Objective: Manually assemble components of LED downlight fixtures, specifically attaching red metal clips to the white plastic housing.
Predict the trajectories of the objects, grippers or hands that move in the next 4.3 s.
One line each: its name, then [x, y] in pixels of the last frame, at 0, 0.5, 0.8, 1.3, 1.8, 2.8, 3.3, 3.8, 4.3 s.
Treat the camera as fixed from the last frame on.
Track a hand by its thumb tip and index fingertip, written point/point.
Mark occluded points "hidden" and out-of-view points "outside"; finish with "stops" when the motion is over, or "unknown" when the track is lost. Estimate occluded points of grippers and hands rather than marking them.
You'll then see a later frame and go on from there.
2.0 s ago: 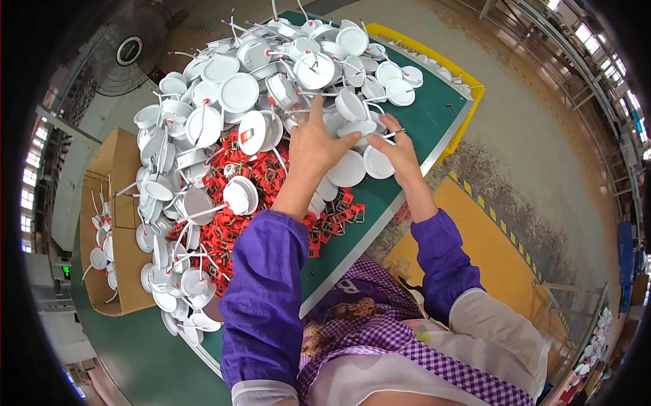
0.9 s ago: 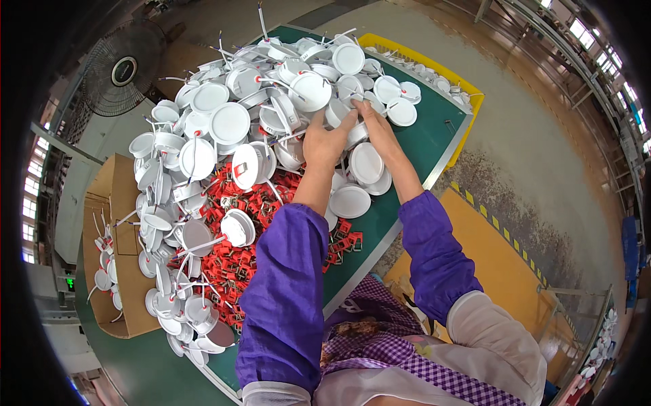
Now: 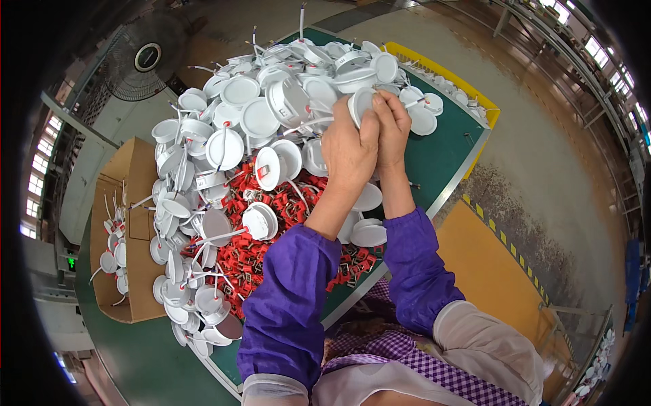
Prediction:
bunch of white downlight housings: [351, 104] [199, 124] [130, 238] [160, 297] [185, 323] [206, 335] stops
white downlight housing with wire: hidden hidden hidden [316, 243] [316, 243] [316, 243] [319, 203] [316, 217] [316, 217]
white downlight housing with wire: hidden hidden hidden [337, 245] [337, 245] [341, 186] [351, 192] [348, 203] [350, 183]
heap of red spring clips: [267, 228] [267, 228] [267, 228] [267, 228] [267, 228] [290, 242] [288, 242] [294, 250] [279, 237]
left hand: [369, 112]/[350, 100] [206, 130]/[189, 115] [128, 244]/[122, 234] [146, 295]/[154, 288] [157, 296]/[147, 287] [344, 252]/[344, 233] [352, 243]/[350, 224] [320, 304]/[316, 286] [332, 254]/[337, 239]
right hand: [374, 97]/[367, 92] [215, 92]/[212, 91] [120, 228]/[122, 218] [155, 288]/[154, 275] [234, 222]/[223, 194] [354, 212]/[349, 188] [371, 209]/[357, 184] [335, 260]/[342, 213] [348, 216]/[337, 181]

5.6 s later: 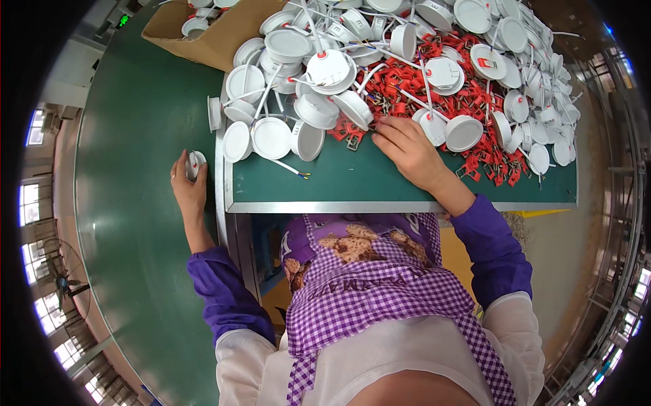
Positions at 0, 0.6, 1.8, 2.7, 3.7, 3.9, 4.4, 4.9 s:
white downlight housing with wire: [194, 165] [283, 180] [372, 184] [380, 186] [347, 192] [358, 189] [368, 181] [368, 178]
red spring clip: hidden hidden [403, 161] [396, 171] hidden hidden [343, 200] [345, 194]
red spring clip: hidden hidden hidden hidden [410, 164] [408, 167] [400, 165] [389, 167]
left hand: [203, 164]/[185, 150] [290, 193]/[272, 150] [383, 192]/[375, 175] [386, 194]/[379, 176] [336, 194]/[339, 173] [349, 192]/[347, 177] [372, 189]/[366, 176] [373, 191]/[365, 169]
right hand: [389, 150]/[379, 136] [398, 198]/[394, 185] [411, 166]/[413, 163] [400, 192]/[404, 171] [412, 172]/[420, 163] [412, 174]/[421, 167] [405, 177]/[410, 169] [392, 186]/[395, 177]

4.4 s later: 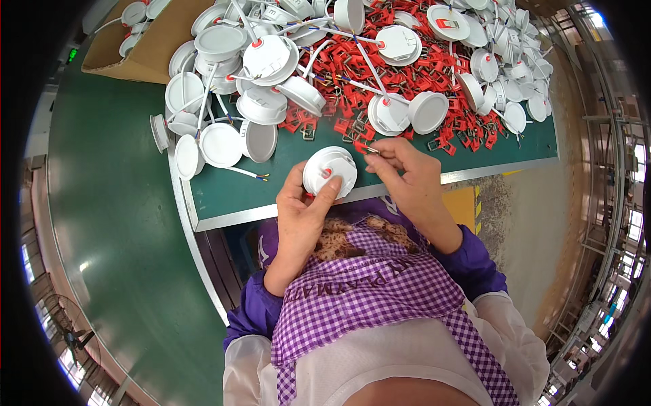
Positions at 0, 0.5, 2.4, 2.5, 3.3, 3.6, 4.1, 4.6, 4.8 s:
white downlight housing with wire: [428, 112] [428, 112] [363, 184] [361, 189] [341, 195] [343, 184] [341, 174] [347, 173] [350, 173]
red spring clip: [364, 148] [352, 153] hidden hidden hidden hidden hidden hidden hidden
red spring clip: hidden hidden hidden hidden [378, 139] [382, 147] [362, 162] [364, 158] [368, 159]
left hand: [338, 180]/[328, 166] [338, 181]/[326, 159] [357, 179]/[371, 150] [349, 185]/[368, 151] [343, 193]/[337, 170] [350, 183]/[340, 161] [354, 181]/[341, 163] [353, 184]/[347, 160] [353, 183]/[353, 159]
right hand: [372, 159]/[376, 150] [359, 173]/[360, 163] [409, 168]/[414, 151] [406, 165]/[409, 149] [379, 153]/[386, 148] [385, 158]/[386, 156] [370, 181]/[370, 168] stops

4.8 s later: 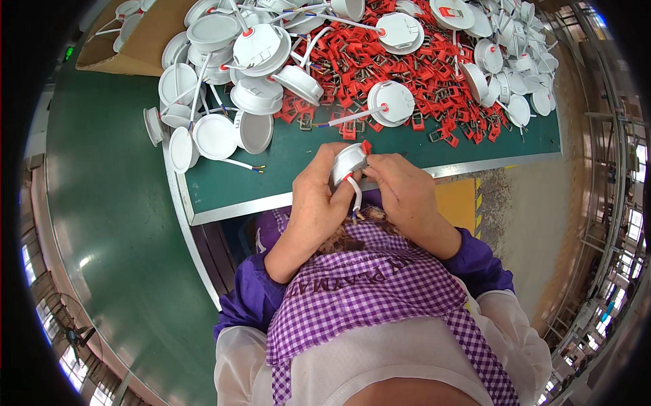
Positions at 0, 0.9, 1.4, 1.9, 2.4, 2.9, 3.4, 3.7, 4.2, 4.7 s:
white downlight housing with wire: [348, 164] [346, 181] [335, 184] [345, 171] [344, 170] [350, 168] [348, 182] [355, 193] hidden hidden
red spring clip: [366, 150] [374, 168] [368, 178] hidden hidden hidden hidden hidden hidden hidden
red spring clip: hidden [417, 121] [416, 122] [395, 138] [367, 160] [367, 154] [374, 162] [382, 173] hidden hidden
left hand: [351, 175]/[351, 150] [358, 196]/[348, 165] [349, 196]/[333, 168] [354, 176]/[344, 157] [365, 176]/[356, 160] [367, 176]/[354, 159] [366, 193]/[360, 174] [373, 201]/[366, 183] [219, 70]/[226, 52] [394, 205]/[396, 190]
right hand: [373, 172]/[370, 163] [386, 176]/[390, 148] [417, 125]/[423, 110] [402, 144]/[401, 133] [381, 176]/[380, 163] [379, 176]/[376, 162] [378, 183]/[379, 143] [385, 191]/[383, 149] [429, 147]/[436, 141] [424, 145]/[433, 141]

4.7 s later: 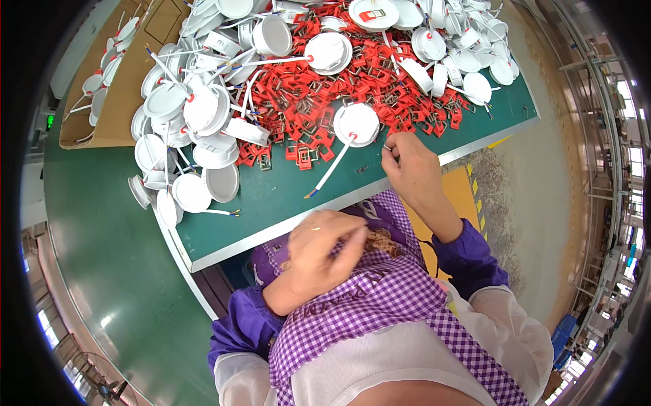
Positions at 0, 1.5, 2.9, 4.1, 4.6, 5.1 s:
white downlight housing with wire: [356, 125] [309, 172] [292, 213] [296, 196] [303, 195] [309, 206]
red spring clip: [389, 148] [321, 155] hidden hidden hidden hidden
red spring clip: hidden hidden hidden [304, 177] [309, 176] [321, 189]
left hand: [359, 222]/[355, 208] [321, 173]/[306, 161] [297, 227]/[282, 208] [311, 197]/[298, 182] [315, 198]/[301, 184] [323, 212]/[312, 195]
right hand: [385, 153]/[392, 148] [338, 167]/[334, 154] [342, 138]/[344, 117] [320, 192]/[318, 181] [331, 193]/[320, 181] [333, 208]/[329, 200]

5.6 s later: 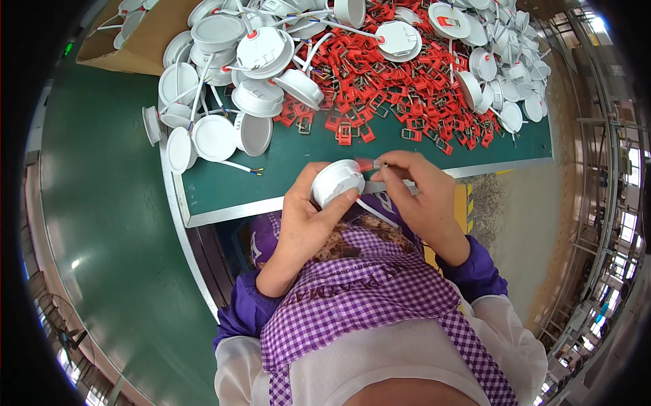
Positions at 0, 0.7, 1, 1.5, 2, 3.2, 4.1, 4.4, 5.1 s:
white downlight housing with wire: [338, 184] [336, 172] [337, 166] [340, 188] [332, 192] hidden hidden hidden hidden
white downlight housing with wire: [300, 88] [300, 88] [300, 88] [300, 88] [300, 88] [310, 107] [340, 133] [343, 135] [346, 177]
red spring clip: [368, 165] [353, 156] [353, 147] [358, 169] [350, 167] hidden hidden hidden hidden
red spring clip: hidden hidden hidden hidden hidden [397, 116] [360, 115] [360, 115] [369, 164]
left hand: [356, 193]/[346, 173] [350, 175]/[341, 161] [349, 170]/[339, 153] [353, 196]/[346, 178] [347, 203]/[337, 177] [327, 117]/[296, 84] [346, 145]/[335, 120] [344, 151]/[336, 120] [357, 189]/[351, 167]
right hand: [384, 174]/[385, 161] [373, 176]/[367, 160] [369, 170]/[366, 159] [361, 192]/[359, 147] [364, 182]/[355, 149] [389, 118]/[392, 114] [375, 136]/[373, 121] [371, 139]/[369, 126] [370, 183]/[372, 151]

